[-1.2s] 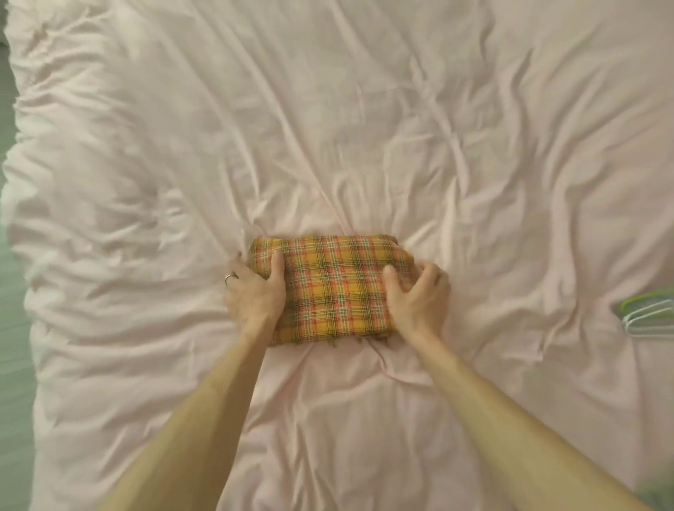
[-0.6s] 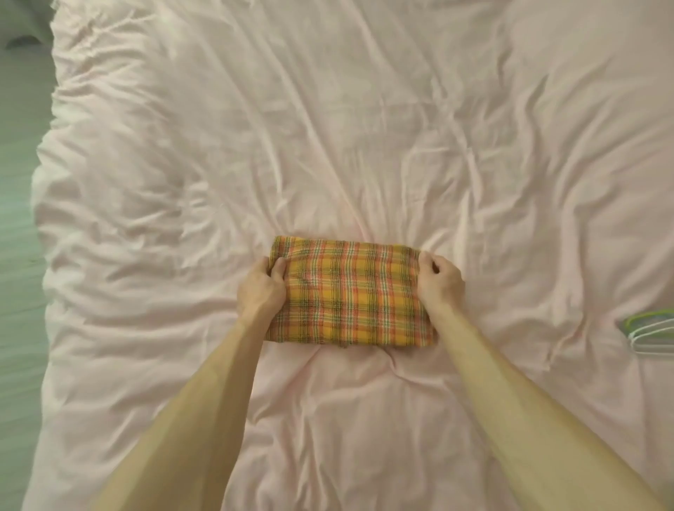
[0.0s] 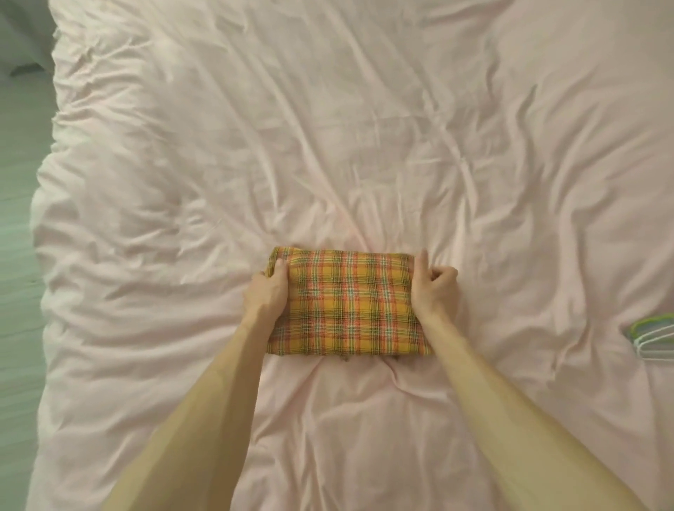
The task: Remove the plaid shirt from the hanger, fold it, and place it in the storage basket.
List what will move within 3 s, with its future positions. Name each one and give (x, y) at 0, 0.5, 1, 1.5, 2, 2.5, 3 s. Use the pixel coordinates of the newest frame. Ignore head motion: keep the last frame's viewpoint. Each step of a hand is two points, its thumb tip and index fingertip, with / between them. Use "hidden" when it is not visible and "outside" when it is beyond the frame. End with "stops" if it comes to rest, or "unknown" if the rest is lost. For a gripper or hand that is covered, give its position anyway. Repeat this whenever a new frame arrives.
folded orange plaid shirt: (348, 302) (316, 321) outside outside hidden outside outside
left hand: (281, 258)/(268, 275) (216, 300)/(244, 309) outside unknown
right hand: (421, 252)/(426, 274) (378, 249)/(371, 261) outside outside unknown

